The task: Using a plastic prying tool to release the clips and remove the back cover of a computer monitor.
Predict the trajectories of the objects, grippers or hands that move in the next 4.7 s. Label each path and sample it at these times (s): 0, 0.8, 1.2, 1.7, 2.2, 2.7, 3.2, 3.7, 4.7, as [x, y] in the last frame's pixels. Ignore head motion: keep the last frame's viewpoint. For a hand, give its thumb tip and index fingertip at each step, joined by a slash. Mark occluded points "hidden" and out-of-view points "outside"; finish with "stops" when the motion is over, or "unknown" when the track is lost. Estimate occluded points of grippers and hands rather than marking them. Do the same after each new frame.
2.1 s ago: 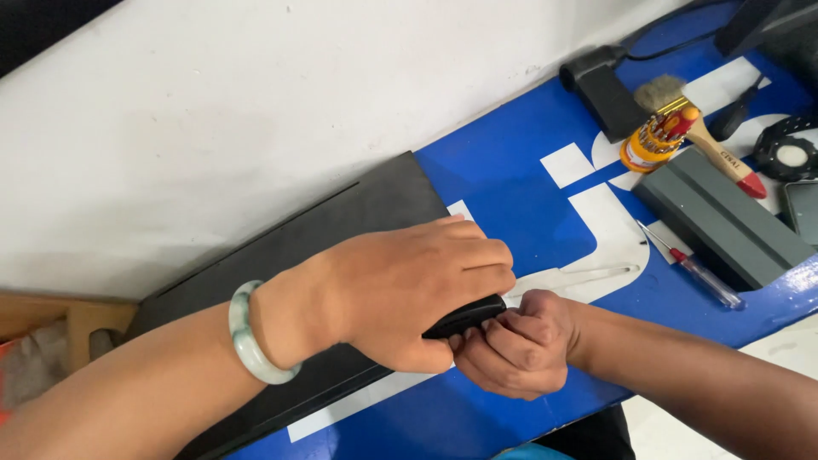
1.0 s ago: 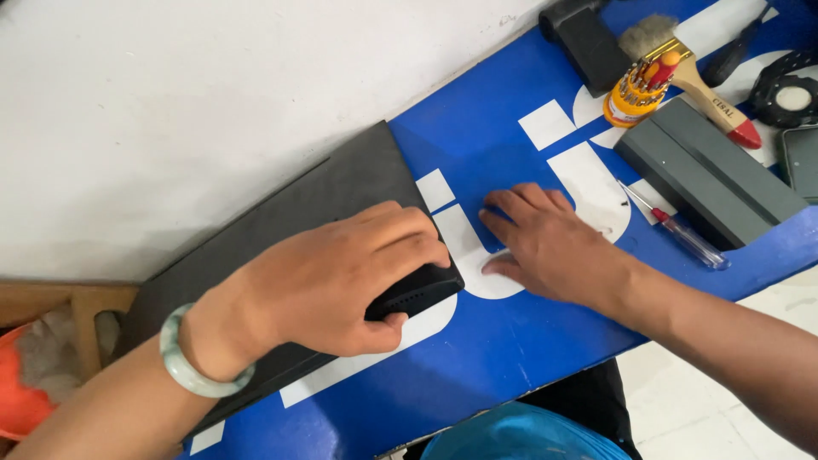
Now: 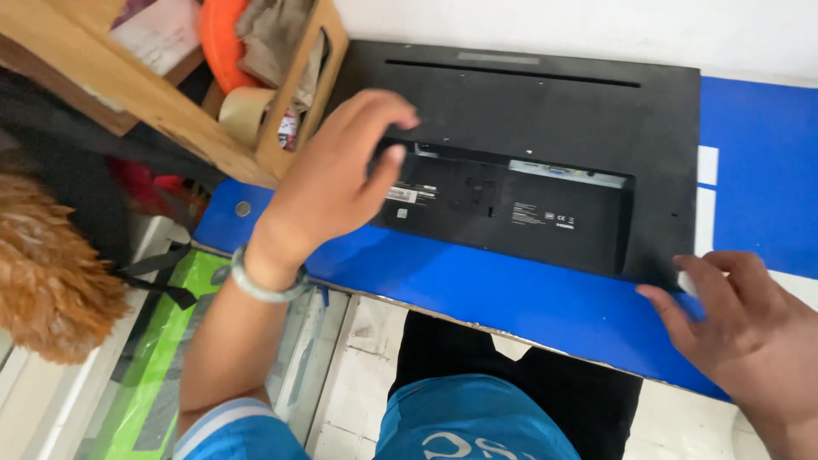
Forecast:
black computer monitor: [511, 160] [503, 175] [506, 192] [510, 197] [559, 243] [554, 273] [557, 303] [538, 300] [529, 258]
white plastic prying tool: [686, 282] [567, 305] [702, 292] [637, 322] [746, 338] [748, 351] [732, 367] [670, 282] hidden
left hand: [405, 151]/[419, 129] [350, 267]/[337, 224] [357, 289]/[336, 236] [376, 300]/[374, 283] [372, 429]/[474, 400] outside/[468, 423] outside outside/[493, 422] outside/[603, 390]
right hand: [645, 309]/[681, 265] [569, 290]/[568, 261] [659, 306]/[678, 245] [640, 322]/[651, 282] [736, 336]/[752, 294] [731, 348]/[747, 311] [689, 345]/[749, 339] [640, 279]/[689, 247] [647, 271]/[686, 284]

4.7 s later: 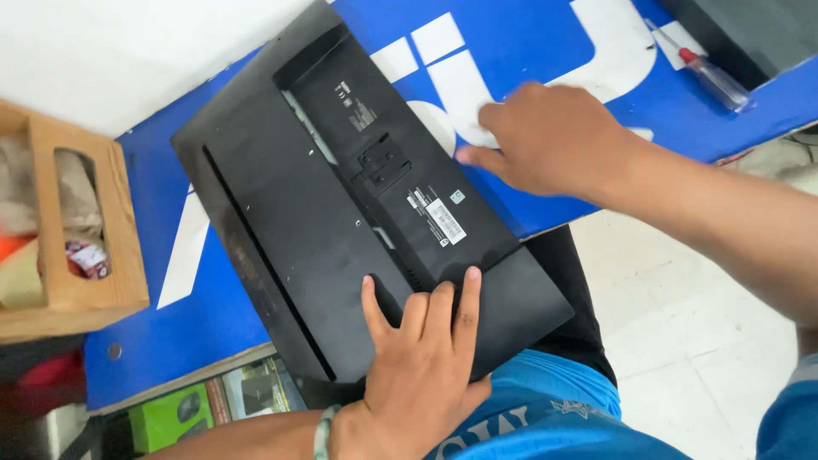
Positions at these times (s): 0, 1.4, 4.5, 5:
black computer monitor: [351, 211] [372, 179] [353, 143] [340, 150]
white plastic prying tool: hidden [629, 331] hidden [615, 67]
left hand: [480, 375]/[476, 275] [583, 297]/[582, 249] [224, 202]/[184, 189] [377, 207]/[373, 118]
right hand: [463, 147]/[506, 133] [638, 347]/[615, 316] unknown

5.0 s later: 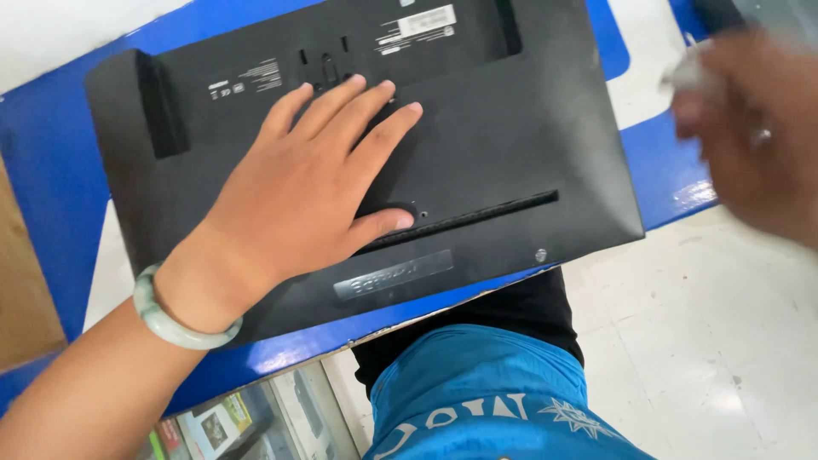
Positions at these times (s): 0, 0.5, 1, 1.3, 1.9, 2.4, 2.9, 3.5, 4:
black computer monitor: [364, 147] [390, 143] [397, 149] [398, 154] [424, 133] [488, 118] [468, 123] [461, 120] [433, 125]
white plastic prying tool: [685, 74] [527, 293] [627, 284] [657, 254] [656, 263] [656, 255] [648, 257] [648, 251] [625, 246]
left hand: [405, 217]/[412, 110] [420, 233]/[438, 79] [505, 279]/[545, 189] [531, 26]/outside outside outside outside outside outside
right hand: [675, 102]/[674, 83] [533, 311]/[543, 291] [601, 274]/[632, 255] [598, 256]/[664, 198] [598, 246]/[641, 183] [589, 248]/[638, 185] [578, 245]/[635, 172] [570, 236]/[631, 180] [550, 245]/[622, 174]

